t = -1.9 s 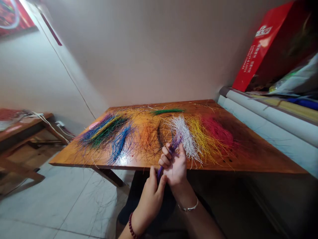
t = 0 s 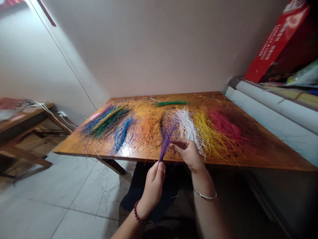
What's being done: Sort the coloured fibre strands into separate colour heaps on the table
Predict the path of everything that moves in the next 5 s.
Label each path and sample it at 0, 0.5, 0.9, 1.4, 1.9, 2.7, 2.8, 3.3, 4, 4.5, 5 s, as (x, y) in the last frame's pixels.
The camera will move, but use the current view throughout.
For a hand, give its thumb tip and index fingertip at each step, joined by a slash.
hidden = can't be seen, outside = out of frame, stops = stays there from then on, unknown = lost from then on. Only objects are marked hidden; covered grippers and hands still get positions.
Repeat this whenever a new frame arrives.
purple fibre bundle: (165, 144) (171, 146) (178, 149) (156, 142) (147, 142) (167, 146) (159, 143) (173, 147) (188, 148) (217, 147) (202, 149)
left hand: (163, 163)/(163, 175) (166, 165)/(165, 178) (169, 167)/(165, 181) (156, 162)/(155, 176) (150, 159)/(152, 172) (163, 162)/(165, 170) (159, 161)/(160, 169) (170, 167)/(170, 178) (171, 173)/(174, 176) (149, 161)/(151, 169) (135, 153)/(134, 160)
right hand: (169, 147)/(170, 144) (179, 139)/(180, 143) (193, 135)/(192, 139) (180, 143)/(181, 137) (165, 160)/(163, 160) (184, 138)/(184, 137) (185, 136)/(185, 136) (168, 149)/(168, 162) (183, 138)/(191, 148) (212, 136)/(222, 149) (195, 141)/(206, 149)

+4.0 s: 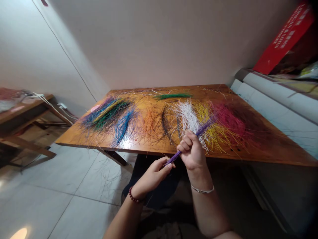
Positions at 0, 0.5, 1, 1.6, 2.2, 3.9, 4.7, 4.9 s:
purple fibre bundle: (191, 141) (221, 141) (206, 143) (154, 150) (157, 152) (196, 145) (181, 150) (190, 147)
single blue fibre strand: hidden hidden hidden (154, 193) (149, 184) hidden hidden hidden
left hand: (173, 165)/(176, 168) (151, 154)/(152, 161) (136, 145)/(135, 152) (137, 127)/(134, 134) (135, 125)/(133, 133) (150, 112)/(149, 113) (144, 123)/(143, 128) (121, 107)/(119, 110)
right hand: (187, 131)/(194, 142) (217, 129)/(226, 143) (199, 134)/(209, 143) (148, 148)/(146, 156) (144, 157)/(142, 165) (184, 143)/(182, 150) (170, 147)/(165, 156) (180, 144)/(178, 155)

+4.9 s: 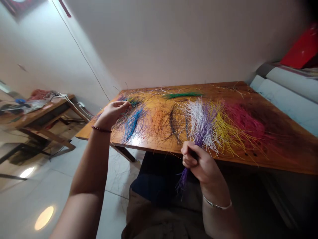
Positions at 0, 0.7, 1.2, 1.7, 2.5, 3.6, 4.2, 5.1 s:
purple fibre bundle: (196, 147) (218, 147) (223, 150) (228, 150) (235, 152) (221, 149) (226, 151) (234, 157)
left hand: (130, 106)/(128, 109) (156, 158)/(150, 160) (166, 174)/(166, 172) (167, 174)/(166, 174) (179, 136)/(175, 139) (204, 160)/(210, 177) (209, 169)/(207, 183) (208, 175)/(206, 187)
right hand: (186, 143)/(184, 154) (211, 138)/(213, 150) (219, 138)/(221, 150) (225, 137)/(229, 150) (237, 140)/(240, 155) (214, 138)/(224, 155) (213, 142)/(220, 159) (221, 151)/(219, 160)

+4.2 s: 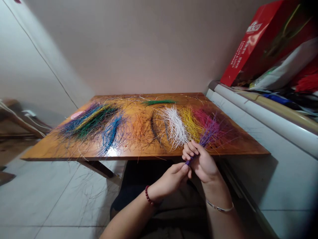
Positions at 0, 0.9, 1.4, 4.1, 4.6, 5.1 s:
purple fibre bundle: (199, 148) (205, 152) (197, 152) (126, 126) stops
left hand: (190, 165)/(190, 178) (190, 170)/(189, 182) (186, 169)/(195, 166) unknown
right hand: (191, 141)/(197, 154) (197, 148)/(195, 155) (183, 158)/(186, 166) (150, 169)/(149, 171) (150, 166)/(149, 169) (150, 166)/(151, 169)

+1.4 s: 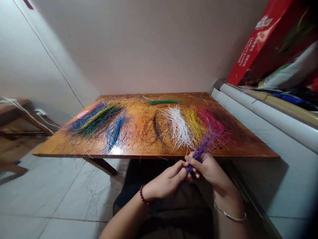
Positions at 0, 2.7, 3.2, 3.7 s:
purple fibre bundle: (200, 153) (130, 125) stops
right hand: (185, 158)/(188, 166) (153, 168)/(152, 170) (153, 165)/(151, 168) (152, 165)/(153, 168)

